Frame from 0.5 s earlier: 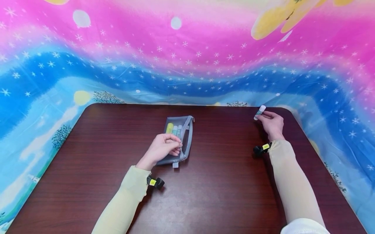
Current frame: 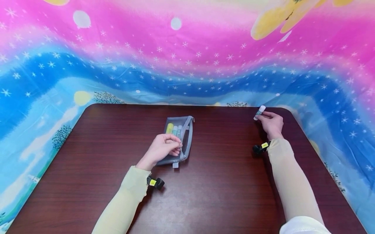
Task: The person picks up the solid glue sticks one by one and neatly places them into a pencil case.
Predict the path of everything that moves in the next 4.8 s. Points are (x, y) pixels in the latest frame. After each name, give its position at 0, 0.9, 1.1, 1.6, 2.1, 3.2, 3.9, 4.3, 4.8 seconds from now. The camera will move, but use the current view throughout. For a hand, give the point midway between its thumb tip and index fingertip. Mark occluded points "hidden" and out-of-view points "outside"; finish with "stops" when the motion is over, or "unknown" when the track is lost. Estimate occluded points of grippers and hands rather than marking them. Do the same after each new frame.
white and green glue stick: (260, 112) (260, 113) (260, 113) (260, 112) (259, 112) (250, 111) (243, 112) (239, 113) (235, 114)
right hand: (262, 113) (263, 113) (263, 113) (263, 112) (261, 112) (254, 112) (247, 112) (243, 113) (239, 114)

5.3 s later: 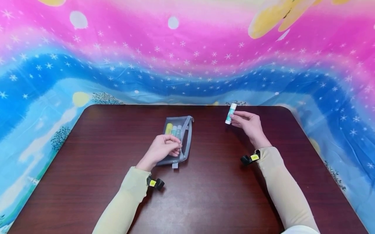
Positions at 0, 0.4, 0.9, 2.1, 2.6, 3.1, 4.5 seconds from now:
white and green glue stick: (231, 114) (227, 114) (223, 115) (209, 124) (205, 126) (200, 129) (185, 135)
right hand: (235, 114) (231, 115) (227, 115) (213, 123) (209, 126) (203, 129) (194, 132)

